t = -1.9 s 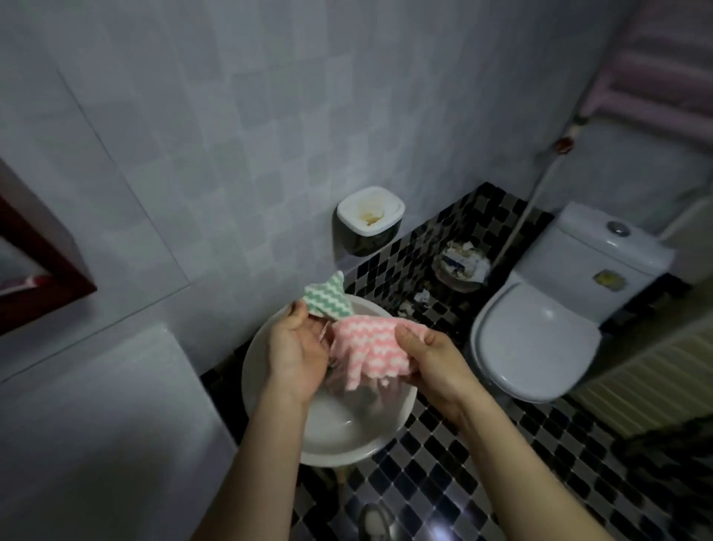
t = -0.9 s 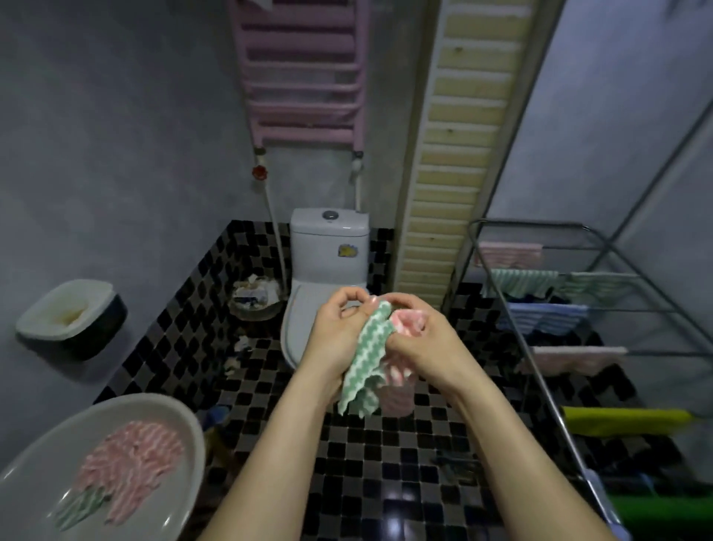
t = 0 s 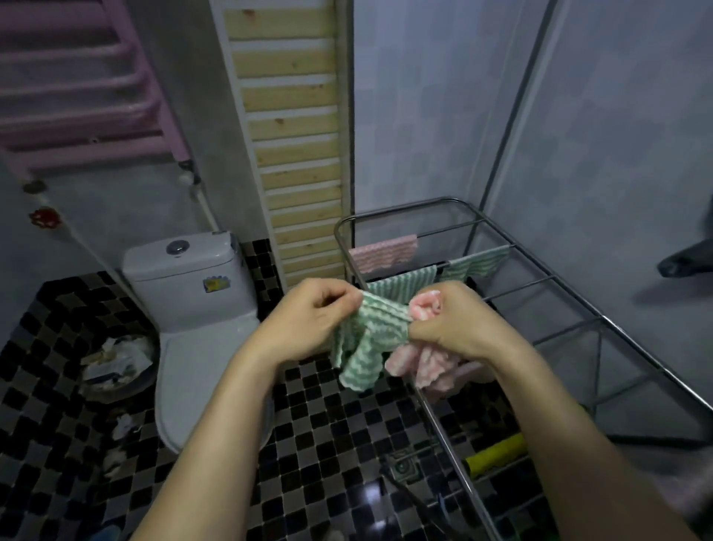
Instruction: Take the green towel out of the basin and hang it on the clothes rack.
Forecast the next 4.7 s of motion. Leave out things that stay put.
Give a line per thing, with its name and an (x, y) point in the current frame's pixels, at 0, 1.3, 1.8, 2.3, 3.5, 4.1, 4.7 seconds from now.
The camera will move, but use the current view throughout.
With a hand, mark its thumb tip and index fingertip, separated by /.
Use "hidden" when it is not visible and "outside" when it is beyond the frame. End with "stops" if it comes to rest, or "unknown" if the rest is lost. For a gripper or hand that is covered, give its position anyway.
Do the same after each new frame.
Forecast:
green zigzag towel: (368, 338) (467, 177) (460, 219) (445, 232) (455, 222) (464, 216) (464, 216)
pink zigzag towel: (423, 340) (505, 201) (511, 225) (485, 241) (488, 244) (534, 205) (533, 227)
left hand: (363, 298)/(363, 321) (448, 166)/(449, 173) (442, 209)/(446, 204) (431, 224)/(430, 227) (437, 228)/(437, 229) (527, 212)/(525, 200) (512, 209)/(518, 206)
right hand: (412, 333)/(432, 331) (507, 167)/(508, 169) (498, 198)/(503, 202) (471, 221)/(480, 221) (482, 218)/(479, 214) (550, 176)/(536, 184) (555, 209)/(550, 222)

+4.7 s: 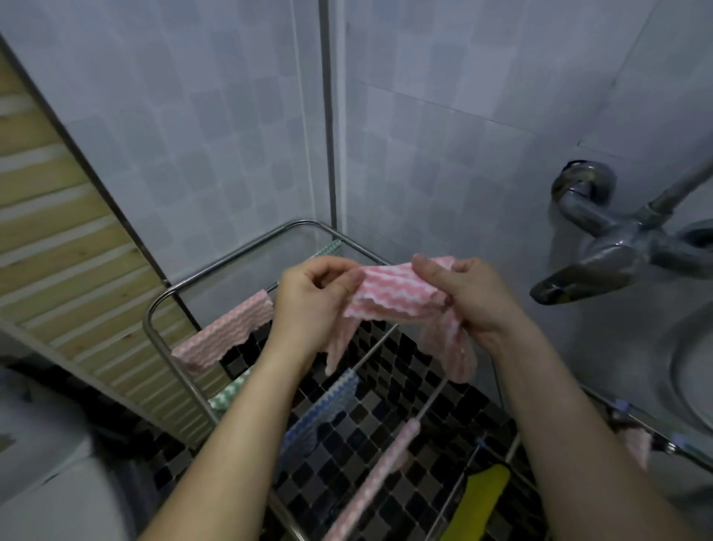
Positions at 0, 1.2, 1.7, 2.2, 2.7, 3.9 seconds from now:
pink zigzag towel: (392, 292) (404, 361) (421, 359) (382, 332) (394, 326) (395, 331)
pink zigzag towel: (455, 348) (463, 393) (479, 383) (444, 345) (454, 365) (451, 357)
left hand: (358, 271)/(364, 269) (414, 328)/(412, 316) (396, 352)/(396, 358) (347, 327)/(346, 314) (366, 349)/(369, 351) (371, 342)/(368, 347)
right hand: (410, 260)/(409, 280) (457, 316)/(441, 320) (467, 305)/(457, 311) (417, 280)/(421, 283) (412, 311)/(416, 318) (419, 295)/(424, 310)

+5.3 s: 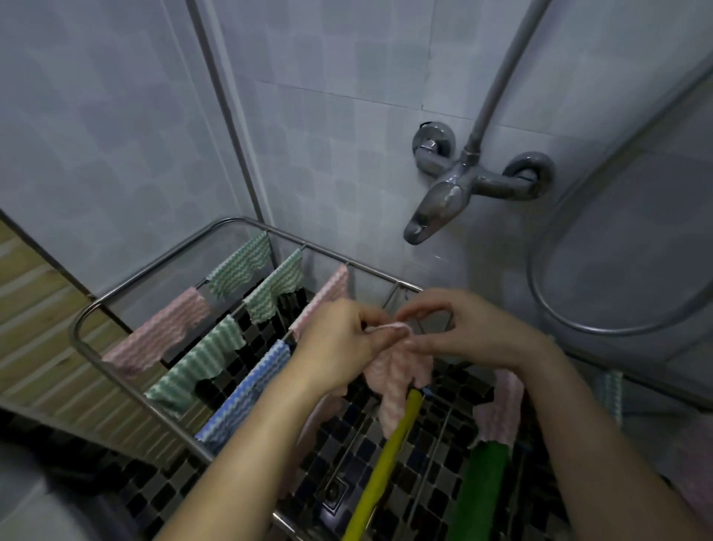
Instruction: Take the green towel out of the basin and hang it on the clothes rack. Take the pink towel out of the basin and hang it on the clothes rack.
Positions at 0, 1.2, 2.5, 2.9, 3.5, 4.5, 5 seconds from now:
pink zigzag towel: (396, 374) (401, 326) (430, 359) (435, 357) (443, 332) (439, 360) (439, 360)
left hand: (405, 326)/(403, 327) (387, 315)/(393, 313) (421, 398)/(425, 379) (427, 388)/(430, 367) (393, 433)/(391, 405) outside unknown
right hand: (400, 342)/(391, 325) (456, 279)/(445, 276) (445, 315)/(450, 334) (445, 310)/(450, 326) (409, 386)/(394, 370) outside unknown

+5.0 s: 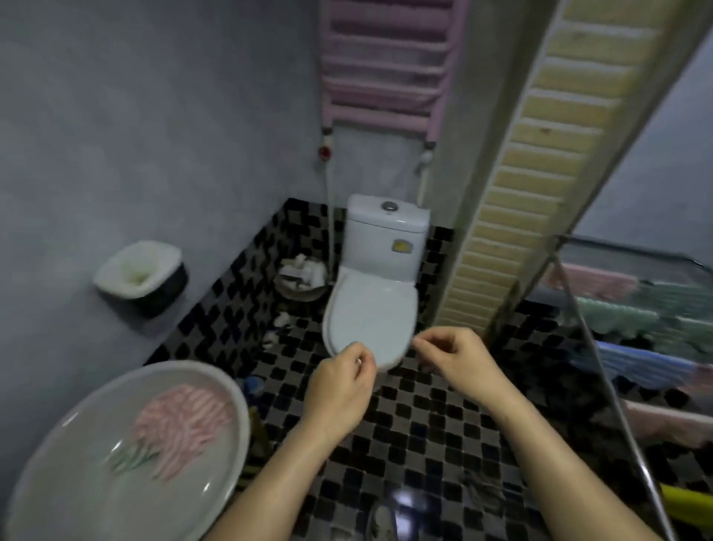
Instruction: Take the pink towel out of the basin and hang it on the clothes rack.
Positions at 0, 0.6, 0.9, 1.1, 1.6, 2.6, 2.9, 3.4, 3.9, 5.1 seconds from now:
green zigzag towel: (133, 455) (126, 442) (125, 439) (135, 434) (69, 428) (158, 399) (371, 478) outside outside outside
pink zigzag towel: (182, 422) (182, 422) (169, 417) (173, 424) (155, 397) (290, 351) (433, 381) outside outside outside
left hand: (374, 355)/(376, 371) (150, 432)/(157, 423) (156, 463)/(159, 451) (144, 454)/(146, 456) (72, 415)/(84, 400) (282, 300)/(279, 308) (430, 418)/(430, 407) outside outside outside
right hand: (417, 343)/(411, 352) (193, 386)/(180, 385) (199, 423)/(159, 409) (185, 420)/(178, 413) (145, 362)/(148, 383) (289, 299)/(276, 306) (470, 324)/(454, 332) outside outside outside

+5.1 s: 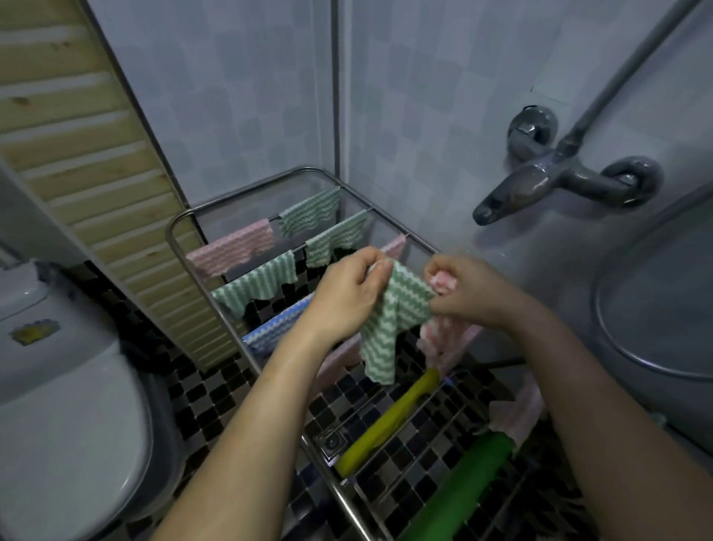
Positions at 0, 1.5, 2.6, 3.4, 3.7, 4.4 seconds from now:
green zigzag towel: (390, 318) (410, 301) (421, 293) (457, 327) stops
pink zigzag towel: (441, 323) (461, 313) (455, 308) (448, 306) (444, 339) outside
left hand: (389, 259)/(388, 280) (365, 290)/(368, 289) (403, 302)/(405, 299) (432, 293)/(435, 292) (424, 319)/(425, 321) outside
right hand: (433, 302)/(431, 290) (441, 272)/(448, 277) (448, 265)/(451, 269) (453, 267)/(443, 267) (451, 286)/(428, 280) outside/(516, 462)

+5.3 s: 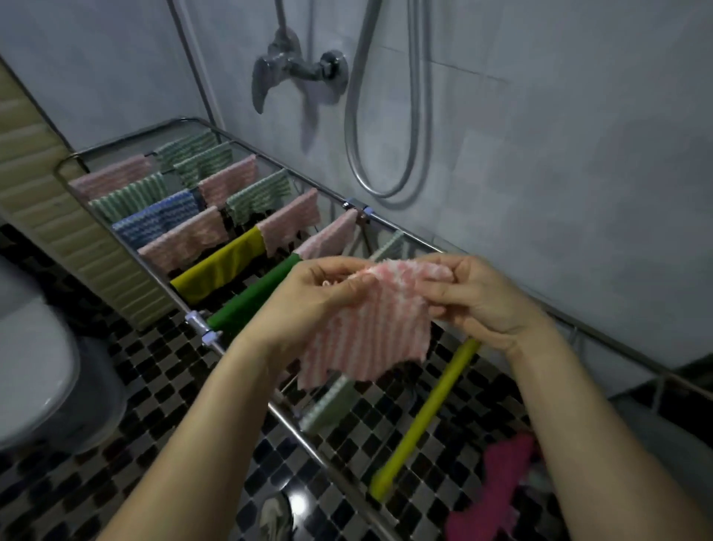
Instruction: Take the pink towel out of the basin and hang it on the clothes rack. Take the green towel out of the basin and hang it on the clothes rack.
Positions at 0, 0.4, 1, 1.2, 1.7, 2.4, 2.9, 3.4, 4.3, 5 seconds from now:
pink zigzag towel: (371, 323) (527, 334) (497, 321) (479, 329) (478, 331) (493, 334) (494, 334) (493, 343) hidden hidden
left hand: (370, 282)/(380, 275) (496, 319)/(498, 305) (467, 338)/(478, 317) (459, 343)/(455, 314) (458, 351)/(448, 324) (441, 350)/(448, 344) (470, 375)/(459, 375) (397, 485)/(400, 453) outside outside
right hand: (409, 291)/(396, 272) (558, 291)/(580, 271) (507, 284)/(503, 269) (509, 284)/(499, 262) (508, 303)/(504, 314) (475, 349)/(479, 346) (475, 360)/(467, 329) (431, 412)/(417, 411) (81, 476)/(59, 496) outside

